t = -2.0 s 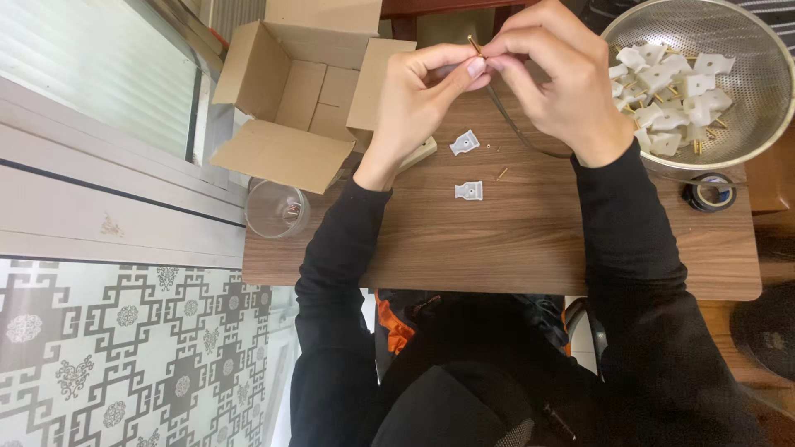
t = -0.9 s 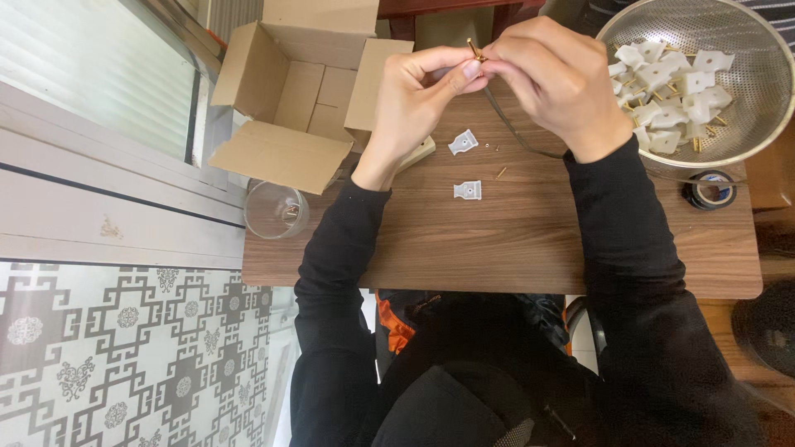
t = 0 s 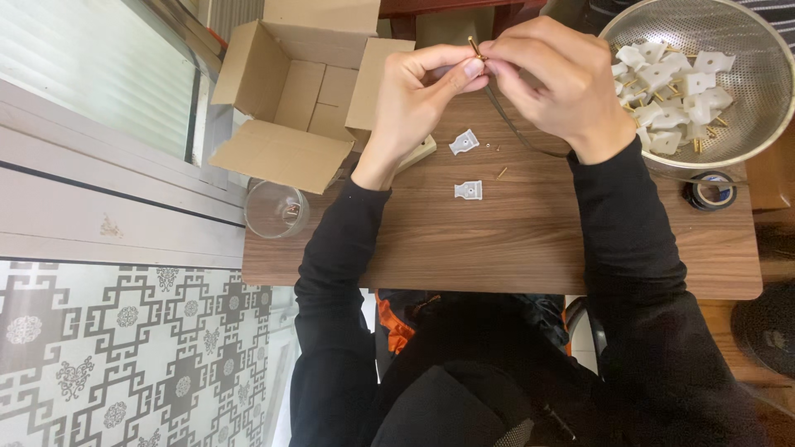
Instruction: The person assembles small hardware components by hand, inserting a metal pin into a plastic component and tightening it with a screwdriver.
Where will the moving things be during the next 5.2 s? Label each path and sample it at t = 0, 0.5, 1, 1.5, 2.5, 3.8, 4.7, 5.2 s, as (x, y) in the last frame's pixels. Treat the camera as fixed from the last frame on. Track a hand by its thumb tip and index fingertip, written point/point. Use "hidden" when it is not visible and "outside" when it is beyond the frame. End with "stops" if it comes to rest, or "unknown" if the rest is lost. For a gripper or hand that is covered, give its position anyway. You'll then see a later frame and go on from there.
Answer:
orange screwdriver: hidden hidden hidden hidden hidden (556, 126) (519, 113) (677, 35)
right hand: (490, 49)/(485, 49) (485, 51)/(495, 51) (485, 54)/(488, 54) (481, 61)/(491, 51) (486, 57)/(493, 56) (580, 71)/(581, 76) (548, 118)/(536, 117) (645, 5)/(636, 66)

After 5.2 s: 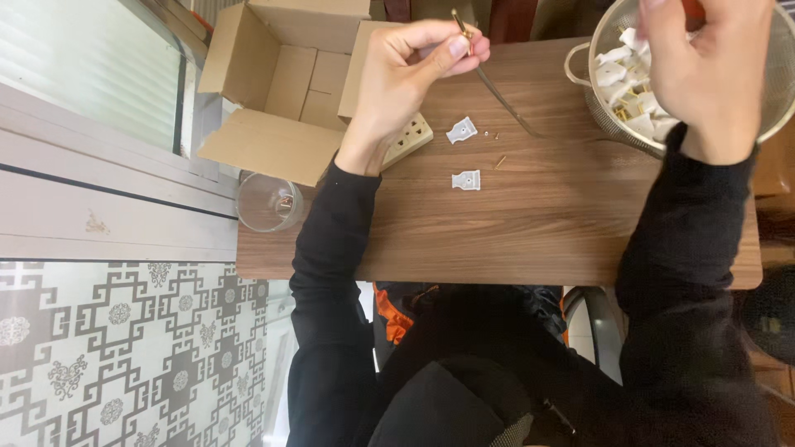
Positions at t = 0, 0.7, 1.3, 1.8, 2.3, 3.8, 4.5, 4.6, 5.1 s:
orange screwdriver: (689, 10) (579, 42) (577, 56) (572, 61) (571, 52) (572, 51) (566, 46) (566, 49) (564, 53)
left hand: (465, 42)/(477, 32) (463, 46)/(477, 51) (468, 47)/(478, 61) (469, 49)/(482, 58) (470, 50)/(481, 43) stops
right hand: outside/(644, 45) (577, 39)/(597, 38) (583, 50)/(593, 53) (586, 52)/(587, 57) (560, 58)/(588, 54) (577, 46)/(594, 56) (557, 50)/(595, 38) (566, 55)/(593, 38) (556, 54)/(592, 46)

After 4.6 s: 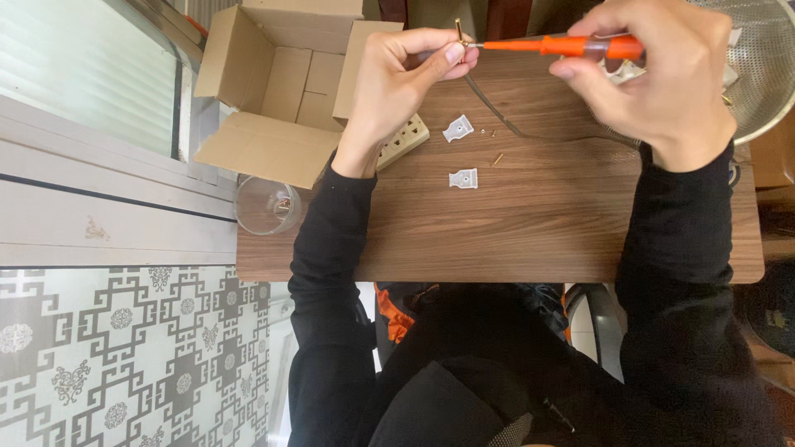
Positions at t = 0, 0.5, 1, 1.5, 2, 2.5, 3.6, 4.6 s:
right hand: (558, 52)/(585, 34) (548, 51)/(585, 43) (564, 41)/(574, 43) (557, 42)/(574, 36) (560, 41)/(569, 39) (558, 39)/(568, 36) (538, 44)/(555, 37) (535, 35)/(559, 41)

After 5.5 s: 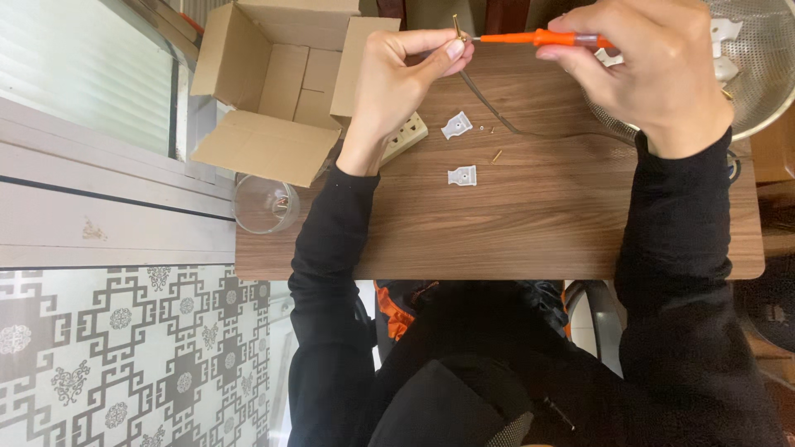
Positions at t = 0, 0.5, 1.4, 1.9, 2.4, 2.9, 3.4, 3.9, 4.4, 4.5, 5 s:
brass plug pin: (458, 27) (455, 25) (450, 22) (453, 25) (441, 12) (446, 17) (449, 22) stops
orange screwdriver: (551, 38) (554, 34) (546, 32) (547, 40) (535, 36) (531, 39) (540, 42) (545, 36) stops
left hand: (462, 46)/(469, 38) (460, 45)/(467, 37) (453, 42)/(460, 32) (457, 44)/(464, 34) (448, 33)/(457, 22) (451, 39)/(459, 28) (454, 43)/(460, 31) stops
right hand: (534, 42)/(559, 31) (547, 41)/(560, 29) (529, 43)/(557, 27) (529, 40)/(557, 34) (525, 44)/(560, 28) (529, 34)/(542, 28) (523, 44)/(549, 37) (536, 40)/(557, 29) (529, 37)/(550, 35) stops

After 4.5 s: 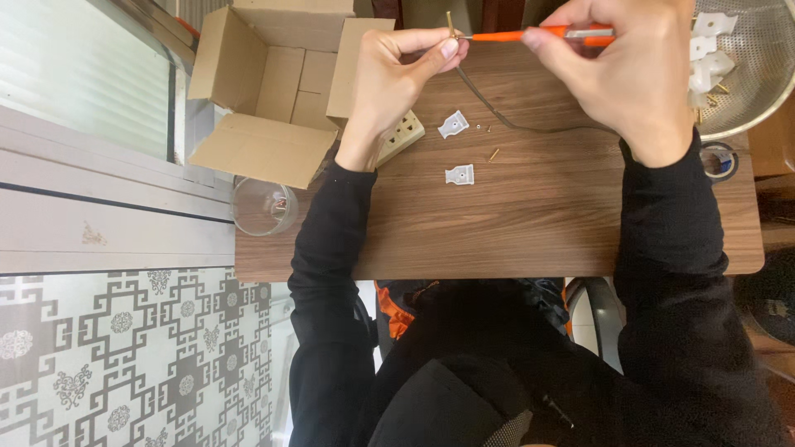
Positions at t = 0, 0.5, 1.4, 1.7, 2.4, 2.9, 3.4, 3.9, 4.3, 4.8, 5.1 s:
brass plug pin: (451, 25) (446, 22) (440, 13) (441, 12) (440, 18) (439, 18) (430, 19) (435, 18) hidden hidden hidden
thin dark electrical cord: (517, 127) (519, 126) (523, 121) (522, 122) (510, 122) (512, 123) (624, 148) (656, 146) stops
orange screwdriver: (540, 35) (536, 34) hidden hidden (499, 76) (494, 92) (499, 125) stops
left hand: (454, 46)/(461, 35) (454, 40)/(461, 31) (445, 27)/(458, 17) (449, 29)/(458, 22) (453, 40)/(455, 32) (452, 40)/(454, 30) (454, 29)/(446, 19) (454, 23)/(443, 16) (468, 49)/(465, 31) (455, 52)/(459, 45) (453, 53)/(452, 53)
right hand: (530, 28)/(546, 31) (531, 37)/(546, 31) (569, 6)/(584, 26) outside/(532, 21) (517, 78)/(523, 82) (499, 93)/(523, 85) (454, 24)/(464, 28) (473, 24)/(481, 26) (459, 57)/(457, 56) (470, 54)/(459, 48) (474, 56)/(462, 49)

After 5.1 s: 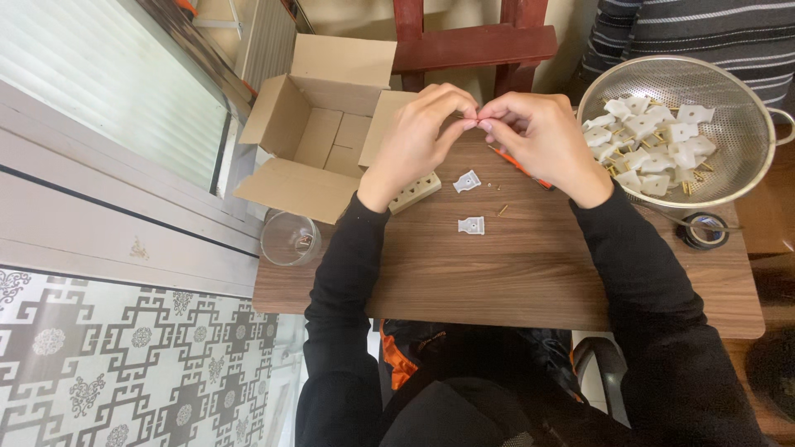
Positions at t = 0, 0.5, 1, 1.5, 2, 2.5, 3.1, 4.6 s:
left hand: (473, 122)/(472, 122) (477, 116)/(474, 117) (482, 113)/(476, 121) (481, 111)/(476, 118) (478, 105)/(478, 110) (478, 106)/(479, 110) (482, 110)/(478, 115) (467, 106)/(472, 117)
right hand: (490, 126)/(480, 120) (492, 118)/(483, 116) (487, 118)/(490, 121) (489, 114)/(494, 120) (489, 109)/(492, 111) (490, 111)/(493, 117) (487, 116)/(492, 120) (494, 113)/(496, 119)

